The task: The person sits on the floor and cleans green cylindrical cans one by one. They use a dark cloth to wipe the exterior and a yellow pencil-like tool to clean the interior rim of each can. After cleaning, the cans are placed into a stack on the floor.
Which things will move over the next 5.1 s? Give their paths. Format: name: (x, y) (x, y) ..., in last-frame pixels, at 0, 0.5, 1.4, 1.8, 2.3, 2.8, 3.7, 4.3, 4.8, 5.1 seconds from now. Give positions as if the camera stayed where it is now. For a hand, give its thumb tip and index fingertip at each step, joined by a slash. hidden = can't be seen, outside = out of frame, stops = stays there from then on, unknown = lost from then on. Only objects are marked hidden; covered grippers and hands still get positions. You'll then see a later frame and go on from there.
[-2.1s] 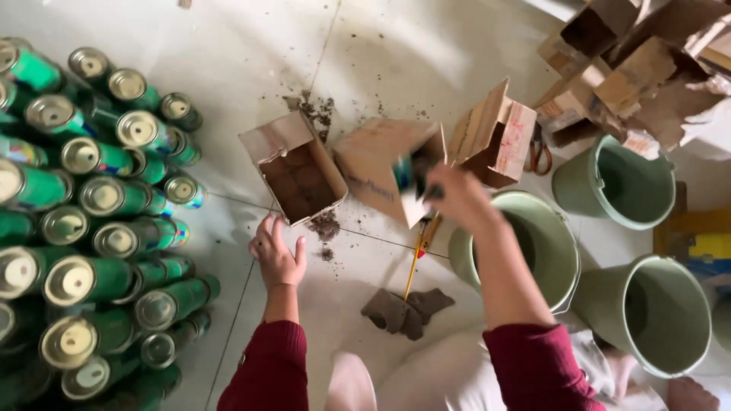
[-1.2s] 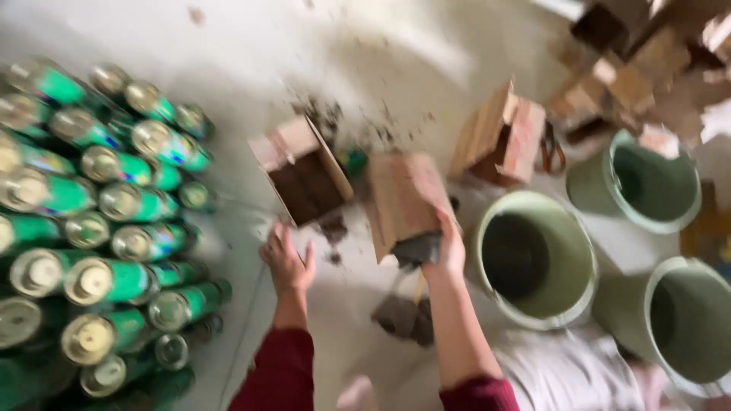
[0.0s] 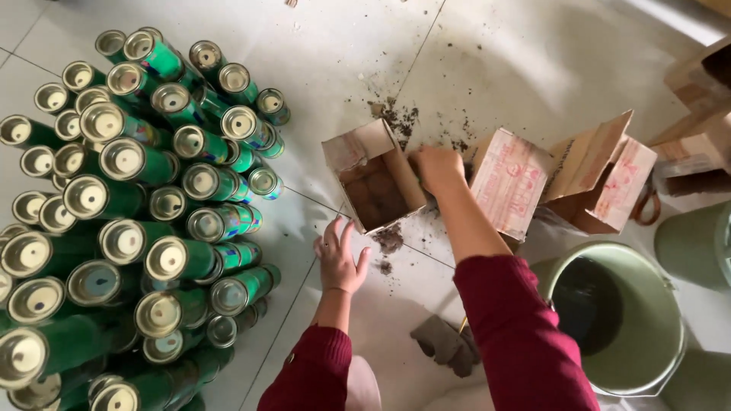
empty open cardboard box: (375, 177) (375, 177) (434, 147) outside hidden hidden hidden hidden hidden hidden
green can: (424, 245) (426, 325) (412, 333) (409, 333) (407, 333) (405, 332) (409, 333) (390, 310) (397, 333) (387, 327)
thin yellow brush: (475, 299) (475, 299) (475, 299) (475, 299) (475, 299) (475, 299) (488, 289) (413, 312) (427, 318) (406, 333)
dark cloth: (416, 167) (436, 398) (440, 407) (465, 402) (503, 394) (490, 381) (518, 405) stops
left hand: (369, 250)/(354, 224) (357, 258)/(338, 233) (432, 195)/(416, 189) (701, 244)/outside (447, 330)/(430, 290) (413, 349)/(404, 316) (426, 345)/(398, 306) (400, 329)/(378, 291) (406, 338)/(395, 310) (397, 330)/(386, 313)
right hand: (428, 175)/(425, 167) (411, 343)/(438, 308) (419, 342)/(442, 320) (454, 327)/(466, 308) (494, 330)/(497, 318) (494, 341)/(497, 335) (466, 310)/(469, 312) (431, 338)/(428, 321) (428, 335)/(426, 325) (423, 354)/(422, 343)

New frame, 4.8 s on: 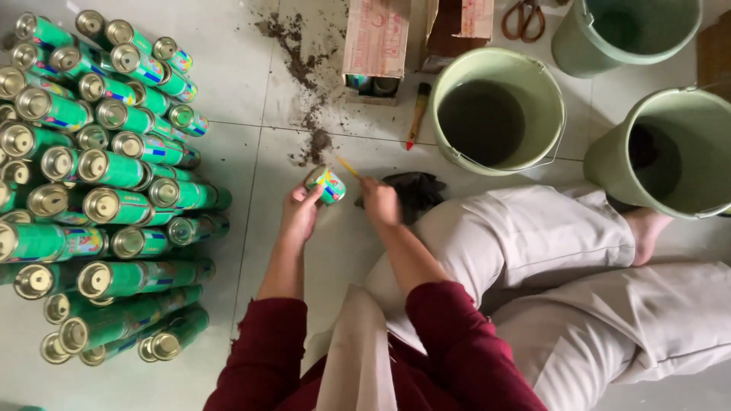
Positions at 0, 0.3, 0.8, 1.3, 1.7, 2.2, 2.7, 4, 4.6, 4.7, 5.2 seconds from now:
green can: (326, 186) (322, 190) (313, 185) (300, 176) (311, 177) (315, 167) (313, 166) (303, 154) (313, 168) (320, 171) (317, 174)
thin yellow brush: (349, 169) (326, 178) (330, 186) (344, 167) (348, 167) (350, 163) (358, 166) (351, 170) (356, 173) stops
left hand: (328, 182)/(319, 171) (327, 187)/(318, 180) (322, 183)/(310, 168) (300, 177)/(292, 168) (333, 189)/(303, 161) (338, 184)/(307, 152) (295, 160)/(312, 147) (302, 145)/(291, 148) (321, 176)/(310, 150) (323, 183)/(315, 154) (317, 191)/(315, 158)
right hand: (359, 185)/(356, 180) (351, 195)/(349, 188) (351, 195)/(350, 190) (363, 187)/(359, 185) (365, 184)/(365, 183) (364, 180)/(362, 178) (374, 184)/(369, 188) (369, 187)/(368, 184) (373, 187)/(374, 184) (371, 189)/(372, 185) (371, 192)/(371, 191)

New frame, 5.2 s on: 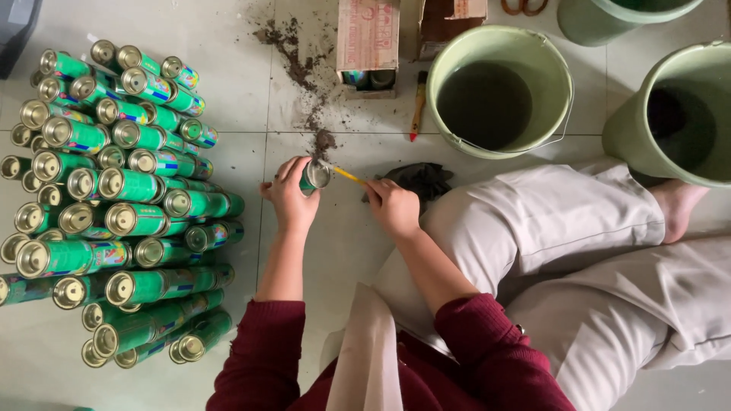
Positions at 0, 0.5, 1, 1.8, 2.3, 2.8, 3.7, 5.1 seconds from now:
green can: (314, 175) (309, 174) (307, 170) (316, 157) (305, 156) (307, 162) (336, 187) (276, 195)
thin yellow brush: (348, 175) (349, 176) (348, 179) (347, 175) (340, 161) (362, 153) (370, 141) (370, 141)
dark cloth: (420, 180) (420, 180) (420, 180) (420, 180) (420, 180) (420, 180) (374, 194) (301, 206)
left hand: (316, 191)/(310, 159) (309, 191)/(315, 161) (307, 189)/(311, 159) (317, 178)/(321, 142) (297, 146)/(299, 155) (295, 154)/(307, 161) (315, 173)/(344, 183) (256, 183)/(290, 176)
right hand: (368, 189)/(369, 187) (370, 189)/(371, 189) (369, 189)/(375, 198) (366, 189)/(363, 193) (366, 192)/(361, 183) (373, 188)/(372, 173) (385, 174)/(379, 171) (355, 169)/(360, 167)

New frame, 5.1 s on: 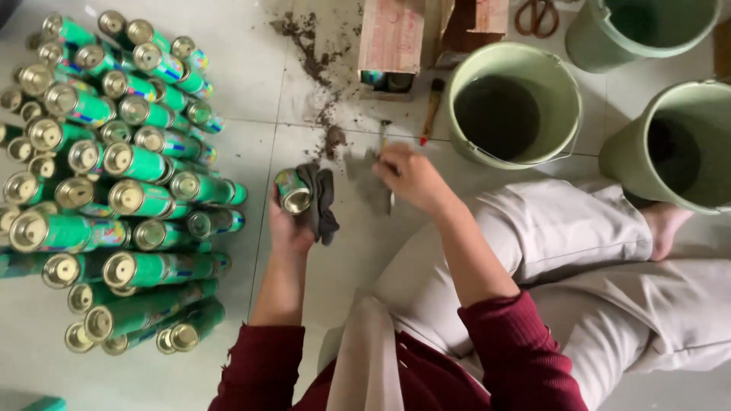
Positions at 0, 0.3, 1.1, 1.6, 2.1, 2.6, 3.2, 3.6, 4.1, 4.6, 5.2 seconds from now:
green can: (294, 191) (318, 183) (347, 216) (359, 240) (340, 204) (369, 221) (432, 253) (426, 259) (420, 266) (449, 277) (443, 253)
dark cloth: (321, 203) (340, 184) (357, 228) (371, 234) (355, 218) (395, 231) (447, 238) (408, 264) (431, 245) (470, 262) (427, 255)
grey cloth: (375, 180) (364, 278) stops
left hand: (276, 176)/(309, 172) (299, 165)/(334, 163) (357, 210)/(342, 188) (368, 236)/(357, 221) (355, 207)/(338, 191) (379, 222)/(363, 214) (443, 252)/(440, 250) (413, 237)/(413, 222) (423, 257)/(430, 241) (453, 275)/(461, 265) (464, 271)/(451, 234)
right hand: (378, 171)/(382, 170) (343, 212)/(353, 153) (354, 226)/(356, 188) (376, 264)/(365, 240) (367, 240)/(346, 224) (399, 263)/(373, 250) (470, 266)/(457, 247) (420, 288)/(412, 266) (434, 279)/(447, 236) (477, 282)/(493, 242) (499, 258)/(505, 223)

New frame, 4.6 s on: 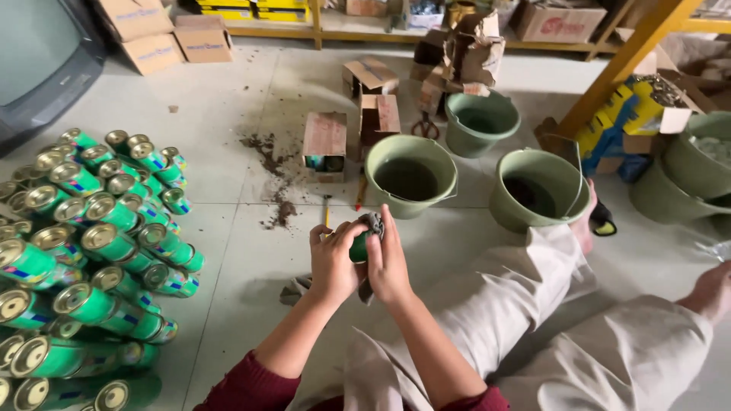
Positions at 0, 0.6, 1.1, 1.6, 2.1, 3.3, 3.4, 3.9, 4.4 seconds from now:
green can: (360, 243) (356, 231) (376, 248) (379, 257) (363, 230) (353, 221) (348, 218) (363, 239) (388, 252)
dark cloth: (372, 228) (352, 234) (389, 255) (384, 279) (374, 263) (381, 226) (371, 237) (406, 215) (411, 223)
left hand: (367, 252)/(366, 229) (371, 238)/(361, 222) (370, 240)/(378, 224) (395, 257)/(376, 241) (370, 236)/(345, 218) (340, 205)/(371, 215) (340, 212)/(357, 216) (375, 250)/(350, 225) (396, 265)/(387, 223)
right hand: (378, 237)/(383, 208) (393, 224)/(395, 204) (415, 223)/(381, 225) (392, 235)/(380, 249) (385, 230)/(359, 237) (366, 234)/(366, 221) (365, 243)/(365, 238) (391, 250)/(385, 224) (413, 223)/(404, 236)

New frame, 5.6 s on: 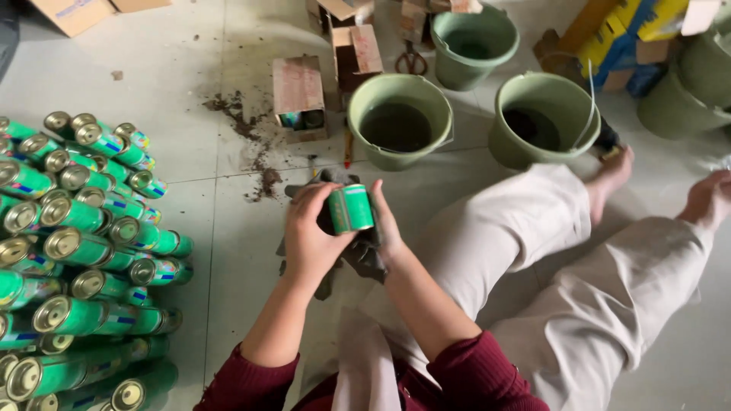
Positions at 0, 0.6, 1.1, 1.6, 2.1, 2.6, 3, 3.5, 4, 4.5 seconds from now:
green can: (351, 209) (301, 208) (285, 247) (226, 224) (242, 197) (270, 193) (280, 185) (356, 194) (343, 214) (284, 206)
dark cloth: (363, 249) (320, 241) (310, 226) (305, 209) (292, 260) (292, 260) (292, 260) hidden hidden hidden
grey cloth: (323, 281) (323, 281) (323, 281) (243, 190) (255, 153) (293, 174) (319, 125) (340, 173) (357, 189) (281, 181)
left hand: (356, 222)/(341, 186) (298, 207)/(264, 192) (302, 251)/(286, 248) (244, 227)/(237, 221) (265, 214)/(244, 182) (290, 214)/(270, 181) (310, 206)/(288, 162) (394, 223)/(362, 195) (375, 216)/(327, 227) (306, 213)/(280, 209)
right hand: (370, 177)/(328, 201) (310, 194)/(311, 212) (318, 180)/(328, 191) (326, 205)/(324, 198) (292, 153)/(279, 164) (304, 173)/(299, 176) (354, 114)/(360, 114) (379, 160)/(363, 159) (361, 182)/(365, 176) (313, 193)/(305, 189)

